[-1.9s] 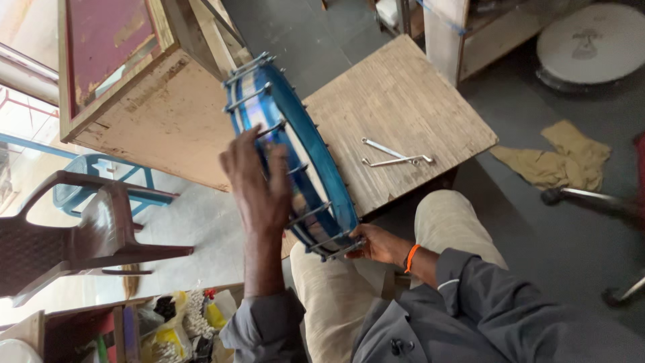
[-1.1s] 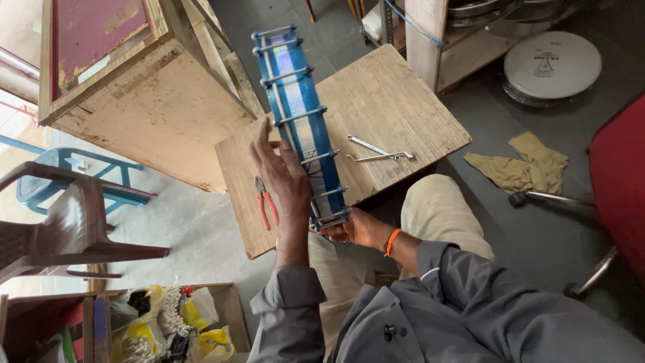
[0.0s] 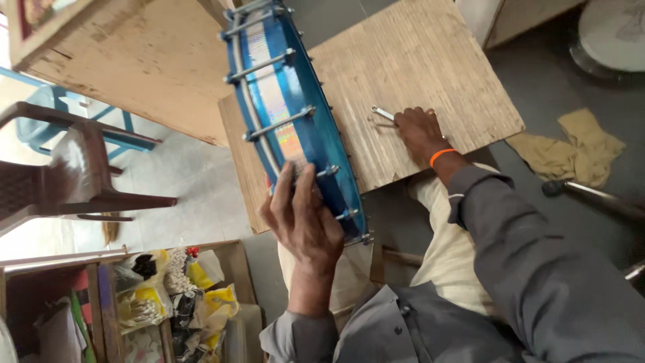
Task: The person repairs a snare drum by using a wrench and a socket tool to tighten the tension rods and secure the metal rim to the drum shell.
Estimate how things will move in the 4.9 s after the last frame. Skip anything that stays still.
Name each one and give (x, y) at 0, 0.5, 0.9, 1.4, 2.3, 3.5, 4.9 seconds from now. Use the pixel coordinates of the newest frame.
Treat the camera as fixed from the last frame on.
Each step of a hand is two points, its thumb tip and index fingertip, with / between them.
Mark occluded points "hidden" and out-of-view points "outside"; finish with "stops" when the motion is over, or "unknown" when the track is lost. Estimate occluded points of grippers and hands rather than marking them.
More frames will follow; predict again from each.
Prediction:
blue snare drum: (294, 126) (279, 144) (277, 150) (279, 156) (273, 176) (286, 149) (264, 156)
silver offset ring wrench: (408, 129) (378, 184) (340, 198) (345, 194) (368, 169) (325, 132) (400, 133)
steel tension rod: hidden (285, 163) (284, 168) (284, 171) hidden hidden (261, 151)
left hand: (312, 197)/(307, 169) (277, 195)/(244, 159) (276, 200)/(241, 163) (274, 185)/(249, 157) (266, 162)/(263, 134) (261, 108)/(257, 78) (216, 213)/(194, 194)
right hand: (400, 127)/(397, 125) (396, 181)/(383, 200) (360, 186)/(352, 208) (360, 184)/(345, 203) (381, 147)/(376, 161) (398, 221)/(389, 214) (408, 137)/(418, 133)

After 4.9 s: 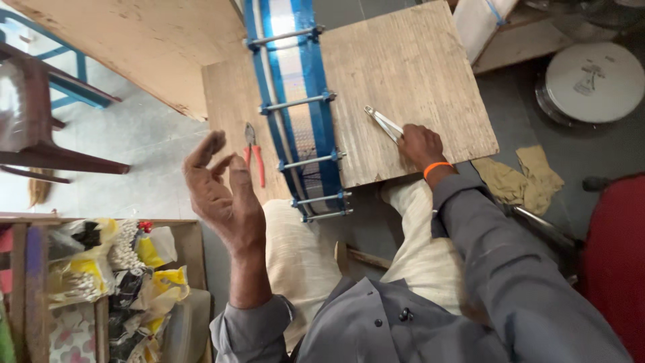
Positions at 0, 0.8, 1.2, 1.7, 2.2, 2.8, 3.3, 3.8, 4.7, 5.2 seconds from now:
silver offset ring wrench: (393, 133) (436, 183) (335, 283) (406, 131) (364, 141) (346, 144) (369, 137) (364, 150) (373, 172) (376, 122)
silver offset ring wrench: (393, 125) (413, 143) (317, 218) (244, 148) (271, 134) (273, 121) (271, 120) (267, 116) (277, 118) (280, 117)
steel tension rod: (297, 102) (297, 102) (297, 102) (297, 102) (305, 115) (296, 116) (297, 118) (299, 116) stops
left hand: (235, 160)/(214, 139) (290, 225)/(279, 201) (301, 215)/(288, 181) (233, 156)/(237, 135) (269, 135)/(269, 117) (295, 131)/(262, 114) (289, 133)/(263, 115) (288, 129)/(261, 111) (295, 131)/(267, 111) (295, 132)/(270, 110)
right hand: (399, 139)/(407, 137) (412, 193)/(415, 197) (334, 256)/(345, 255) (390, 159)/(374, 156) (338, 171)/(337, 153) (341, 169)/(331, 160) (376, 158)/(351, 164) (369, 167)/(363, 193) (364, 205)/(352, 196) (352, 137)/(345, 116)

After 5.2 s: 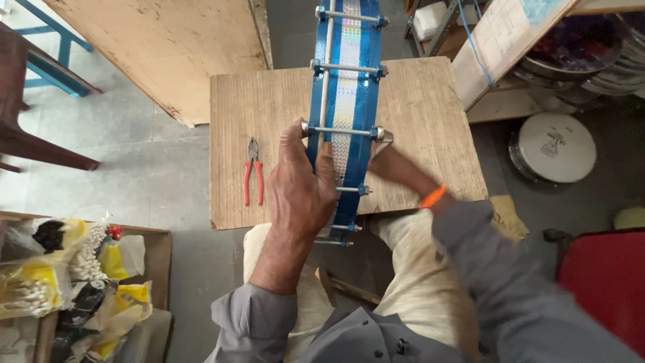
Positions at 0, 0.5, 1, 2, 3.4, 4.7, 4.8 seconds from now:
silver offset ring wrench: (381, 147) (448, 82) (384, 175) (424, 119) (384, 166) stops
silver offset ring wrench: (304, 131) (300, 126) (302, 121) (299, 123) (302, 124) (286, 171) (289, 171)
left hand: (327, 147)/(302, 122) (321, 140)/(300, 120) (324, 136)/(301, 117) (319, 136)/(297, 116) (324, 136)/(304, 120) (293, 131)/(300, 116) (302, 131)/(304, 110)
right hand: (356, 159)/(351, 139) (532, 26)/(522, 10) (373, 226)/(357, 210) (467, 114)/(457, 117) (368, 132)/(374, 125) (382, 117)/(379, 119) (376, 121)/(376, 125)

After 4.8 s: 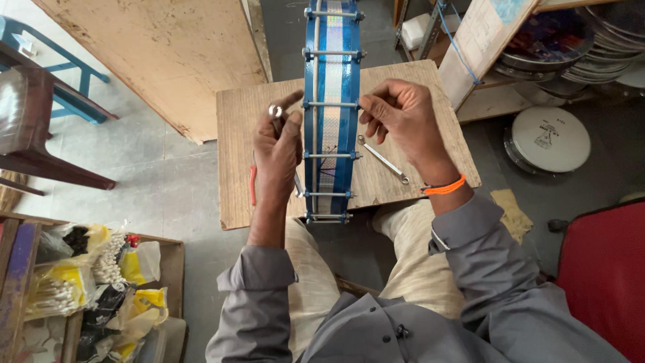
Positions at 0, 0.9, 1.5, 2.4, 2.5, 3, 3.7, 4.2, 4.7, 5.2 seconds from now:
blue snare drum: (332, 109) (332, 110) (330, 112) (332, 114) (332, 113) (325, 108) (325, 108) (319, 91) (331, 87) (315, 96)
silver offset ring wrench: (287, 151) (293, 98) (291, 95) (292, 106) (289, 102) (200, 138) (268, 171) (295, 187) (296, 164) (284, 141)
steel tension rod: (333, 105) (332, 103) (330, 105) (331, 103) (330, 104) (243, 140) (424, 158) (424, 136) (424, 145) (424, 145)
small metal nut: (362, 106) (361, 104) (359, 105) (360, 104) (360, 104) (401, 85) hidden hidden hidden (422, 132)
left hand: (298, 114)/(299, 97) (295, 96)/(295, 100) (295, 90)/(290, 101) (299, 95)/(294, 102) (297, 88)/(293, 103) (215, 123)/(207, 137) (283, 146)/(274, 143) (311, 167)/(289, 160) (309, 137)/(293, 145) (296, 113)/(274, 89)
right hand: (363, 102)/(364, 106) (358, 111)/(352, 100) (357, 111)/(352, 103) (358, 111)/(353, 99) (358, 112)/(353, 100) (388, 95)/(386, 87) (409, 157)/(413, 164) (422, 141)/(429, 143) (415, 152)/(416, 147) (396, 160)/(394, 161)

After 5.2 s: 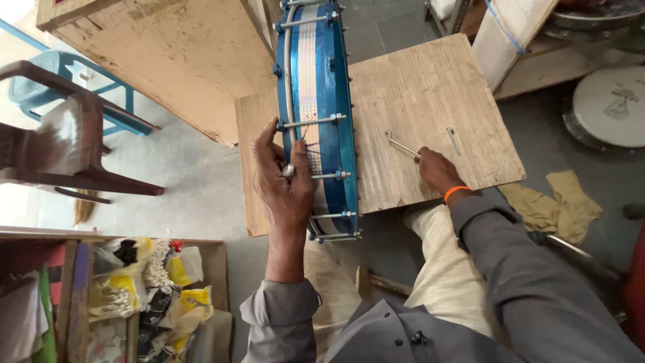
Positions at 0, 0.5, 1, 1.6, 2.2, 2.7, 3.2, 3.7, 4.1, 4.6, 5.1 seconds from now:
blue snare drum: (317, 121) (323, 130) (322, 131) (330, 135) (349, 107) (347, 105) (346, 110) (337, 118) (331, 121) (331, 125) (328, 127)
silver offset ring wrench: (413, 152) (406, 160) (379, 168) (390, 145) (384, 103) (387, 90) (383, 102) (377, 106) (375, 105) (372, 107) (369, 108)
silver offset ring wrench: (288, 172) (299, 175) (299, 175) (303, 182) (266, 170) (325, 283) (271, 207) (279, 141) (279, 139) (287, 128) (284, 130)
left hand: (298, 143)/(274, 120) (310, 150)/(288, 127) (309, 149)/(285, 127) (314, 156)/(289, 129) (276, 157)/(265, 147) (324, 268)/(326, 274) (270, 218)/(264, 193) (276, 166)/(273, 122) (275, 160)/(279, 122) (308, 140)/(288, 125) (308, 137)/(285, 128)
right hand: (423, 158)/(421, 158) (413, 176)/(396, 190) (388, 189)/(374, 208) (361, 152)/(360, 145) (369, 114)/(365, 96) (371, 97)/(361, 93) (371, 109)/(356, 98) (359, 106)/(364, 105) (359, 104)/(361, 104) (364, 100)/(371, 99) (364, 96)/(366, 97)

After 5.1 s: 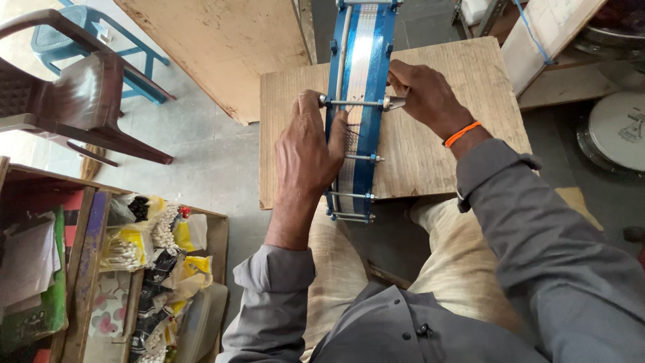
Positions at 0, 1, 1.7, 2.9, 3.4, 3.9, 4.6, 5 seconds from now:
blue snare drum: (359, 109) (360, 108) (357, 120) (357, 98) (355, 99) (352, 103) (359, 90) (351, 97)
silver offset ring wrench: (399, 98) (424, 64) (398, 119) hidden (404, 147) (424, 40) (423, 64) (432, 151)
right hand: (398, 84)/(401, 84) (415, 31)/(425, 32) (416, 117)/(433, 110) unknown

